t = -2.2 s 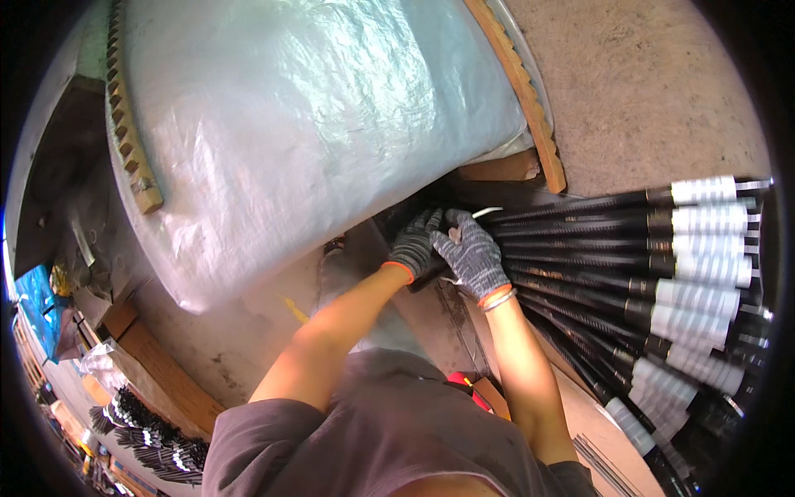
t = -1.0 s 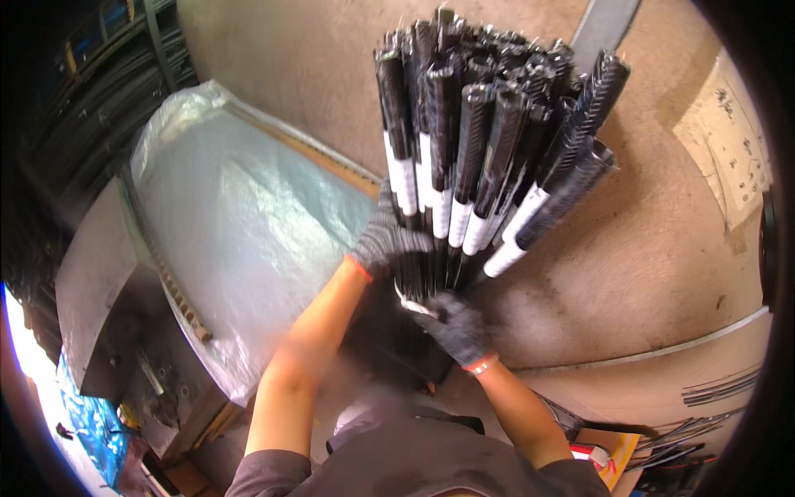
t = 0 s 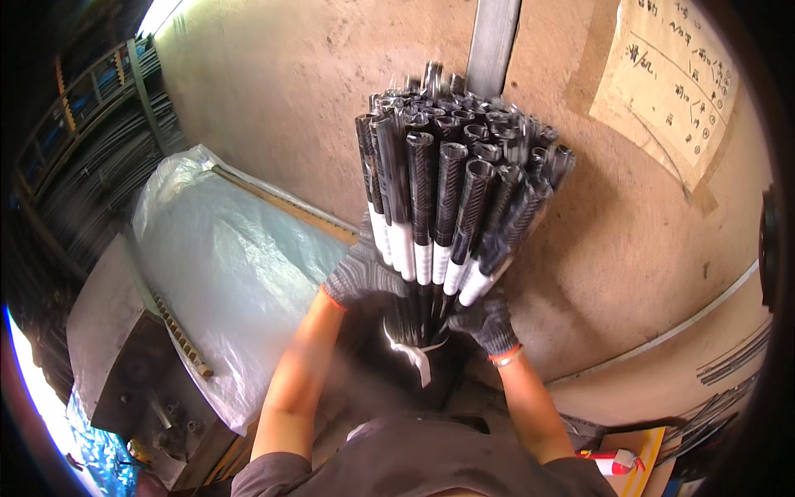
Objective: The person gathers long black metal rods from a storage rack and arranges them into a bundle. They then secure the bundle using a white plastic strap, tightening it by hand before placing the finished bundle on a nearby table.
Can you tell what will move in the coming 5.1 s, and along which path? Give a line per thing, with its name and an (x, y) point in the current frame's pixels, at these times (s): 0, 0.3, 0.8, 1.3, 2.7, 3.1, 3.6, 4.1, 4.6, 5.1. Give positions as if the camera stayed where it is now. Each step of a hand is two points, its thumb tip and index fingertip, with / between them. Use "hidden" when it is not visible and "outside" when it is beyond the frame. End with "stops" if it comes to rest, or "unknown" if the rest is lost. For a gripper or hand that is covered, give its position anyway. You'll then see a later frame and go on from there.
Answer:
tied bundle of black rods with white bands: (435, 255) (450, 254) (478, 264) (486, 259) (476, 253) (478, 261) (451, 254) (448, 248) (449, 243) (452, 243)
left hand: (412, 296)/(407, 213) (440, 277)/(379, 153) (497, 95)/(500, 89) (509, 116)/(499, 115) (452, 124)/(462, 104) (461, 105)/(462, 97) (469, 108)/(468, 102) (483, 110)/(476, 108) (486, 108)/(475, 113) (480, 103)/(474, 114)
right hand: (442, 326)/(464, 262) (534, 274)/(592, 184) (550, 239)/(566, 161) (597, 160)/(593, 96) (473, 152)/(459, 99) (476, 150)/(458, 110) (470, 125)/(467, 114) (470, 109)/(482, 103) (473, 107)/(493, 100) (484, 108)/(494, 96)

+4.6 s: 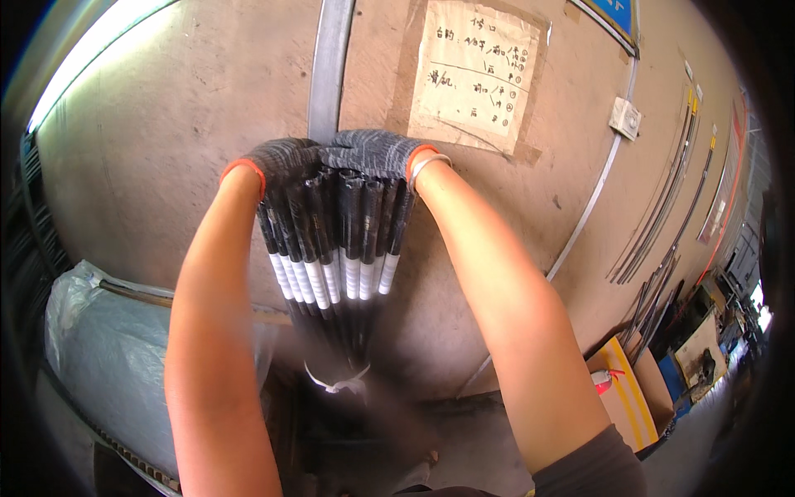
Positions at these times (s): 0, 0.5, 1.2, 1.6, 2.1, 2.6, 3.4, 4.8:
right hand: (322, 162)/(334, 153) (329, 160)/(335, 149) (340, 155)/(341, 154) stops

